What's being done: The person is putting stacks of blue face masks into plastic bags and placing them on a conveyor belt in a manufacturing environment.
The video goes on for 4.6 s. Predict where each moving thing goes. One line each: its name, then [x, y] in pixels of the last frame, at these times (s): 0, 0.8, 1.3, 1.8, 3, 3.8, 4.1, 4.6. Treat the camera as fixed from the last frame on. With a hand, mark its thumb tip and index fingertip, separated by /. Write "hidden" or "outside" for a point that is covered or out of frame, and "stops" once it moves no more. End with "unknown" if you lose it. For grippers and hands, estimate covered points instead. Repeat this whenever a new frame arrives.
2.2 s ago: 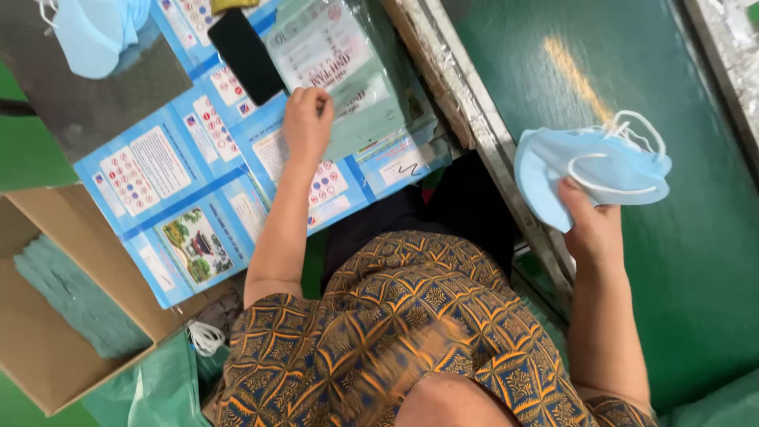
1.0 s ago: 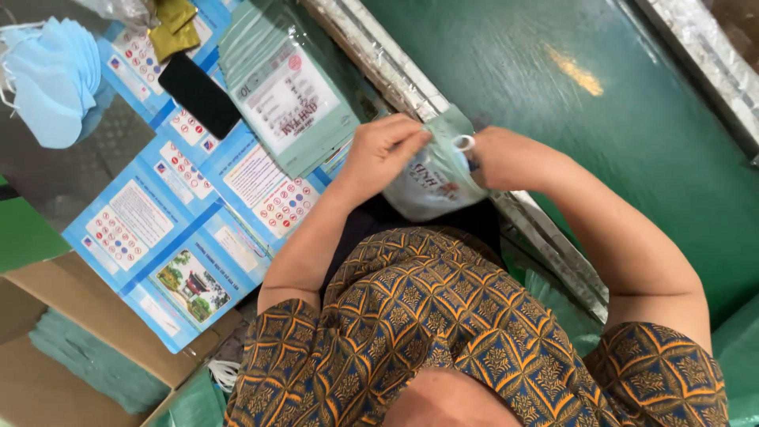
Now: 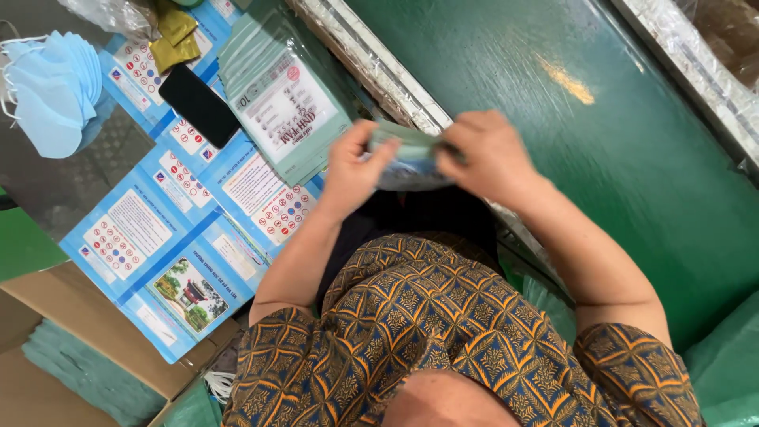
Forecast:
green printed plastic bag: [410, 158] [453, 151] hidden hidden hidden hidden hidden hidden
stack of blue face masks: hidden hidden hidden hidden outside outside outside [549, 158]
left hand: [398, 146]/[397, 140] [385, 118]/[402, 119] [357, 85]/[369, 92] [368, 9]/[379, 8] [444, 28]/[435, 30] outside outside [478, 177]/[502, 104]
right hand: [441, 153]/[448, 146] [501, 127]/[498, 137] outside [460, 192]/[469, 173] [455, 206]/[456, 188] [457, 202]/[461, 182] [459, 197]/[462, 179] [523, 169]/[531, 145]

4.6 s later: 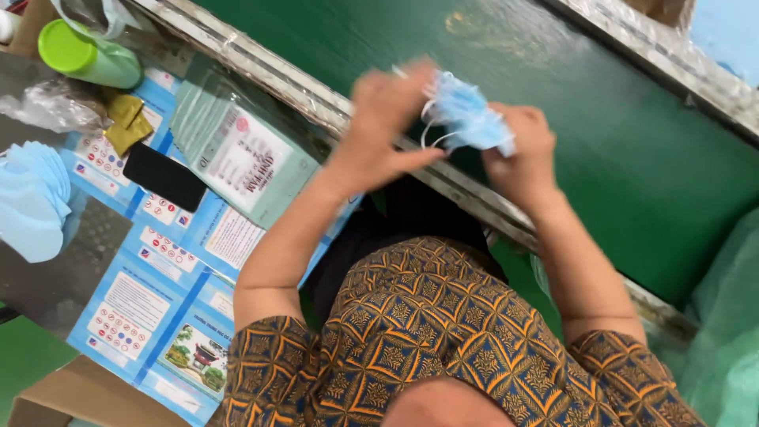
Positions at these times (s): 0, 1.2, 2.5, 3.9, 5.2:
stack of blue face masks: [468, 115] [475, 116] [469, 112] [391, 197] [355, 185]
green printed plastic bag: [249, 164] [249, 164] [249, 156] [393, 184] [398, 157]
left hand: [436, 154]/[431, 80] [437, 130]/[449, 87] [254, 174]/[249, 170] [396, 183]/[392, 159] [378, 120]/[367, 135]
right hand: [485, 139]/[484, 114] [451, 139]/[480, 81] [486, 114]/[496, 87] [424, 191]/[413, 170] [491, 153]/[491, 160]

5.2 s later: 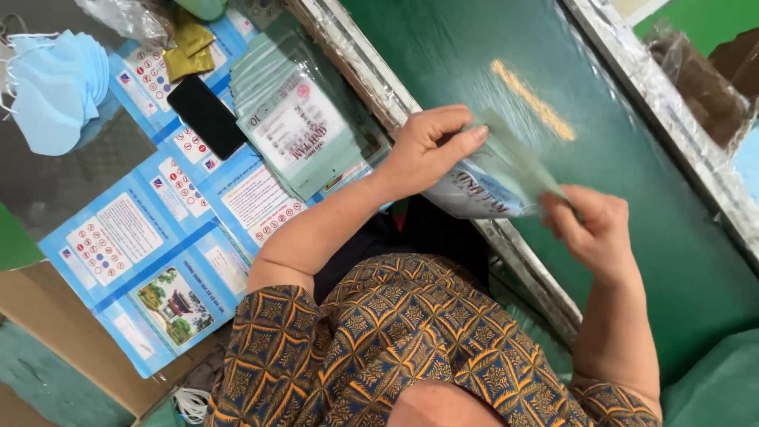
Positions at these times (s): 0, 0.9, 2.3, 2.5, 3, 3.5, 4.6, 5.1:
stack of blue face masks: hidden outside [562, 198] [587, 214] [569, 171] [537, 170] [518, 132] [453, 184]
green printed plastic bag: [299, 128] [299, 128] [299, 128] [299, 128] [299, 128] [306, 119] [466, 166] [461, 172]
left hand: [480, 134]/[458, 144] outside [514, 184]/[554, 178] [457, 179]/[468, 154] [320, 168]/[321, 158] [327, 170]/[326, 158] [442, 144]/[434, 127] [435, 145]/[435, 146]
right hand: [553, 200]/[549, 206] [638, 168]/[673, 149] [542, 192]/[549, 160] [559, 198]/[559, 165] [541, 181]/[554, 153] [513, 181]/[522, 156] [498, 168]/[498, 132] [476, 195]/[469, 178]

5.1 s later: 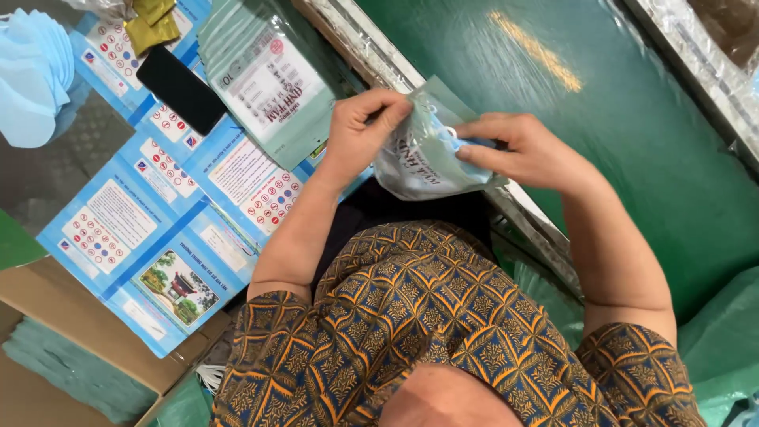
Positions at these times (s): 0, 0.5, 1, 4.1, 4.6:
left hand: [411, 110]/[413, 111] [432, 131]/[433, 115] [427, 123]/[425, 114] [509, 29]/[508, 22] [449, 2]/outside
right hand: [462, 160]/[454, 142] [461, 134]/[463, 124] [461, 127]/[472, 118] unknown

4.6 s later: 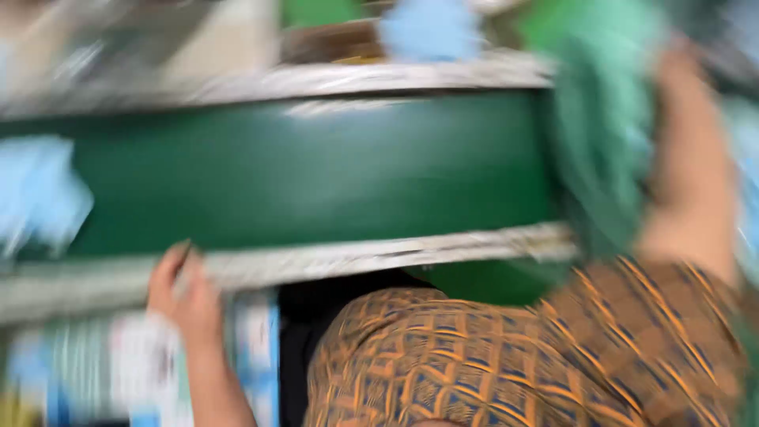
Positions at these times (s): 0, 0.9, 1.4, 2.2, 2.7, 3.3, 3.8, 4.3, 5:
stack of blue face masks: [36, 193] [77, 228] [237, 248] [286, 219] [286, 224] [313, 232] [280, 219] [300, 247] [256, 263]
green printed plastic bag: [154, 362] [154, 362] [154, 362] [154, 362] [154, 362] [154, 362] [154, 362] [178, 400] [223, 355]
left hand: [196, 256]/[187, 246] [113, 216]/[80, 204] [275, 266]/[243, 245] [318, 235]/[233, 194] [322, 243]/[253, 202] [308, 246]/[298, 228] [240, 396]/[222, 388] [219, 379]/[215, 380] [284, 301]/[237, 293]
right hand: [683, 202]/[705, 180] [465, 126]/[462, 102] [301, 214]/[274, 209] [323, 224]/[298, 165] [333, 242]/[300, 208] [321, 225]/[301, 198] [310, 220]/[297, 212] [322, 245]/[307, 227] [290, 267]/[275, 255]

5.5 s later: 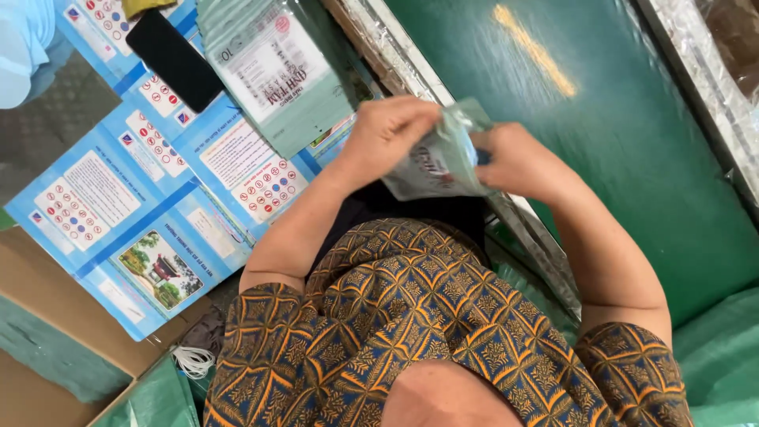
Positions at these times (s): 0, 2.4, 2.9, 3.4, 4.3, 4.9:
stack of blue face masks: hidden outside outside [639, 83] [592, 91] [639, 85]
right hand: [477, 174]/[471, 161] outside [726, 133]/[721, 127] [594, 103]/[608, 76] [542, 127]/[593, 70] [612, 100]/[607, 68]

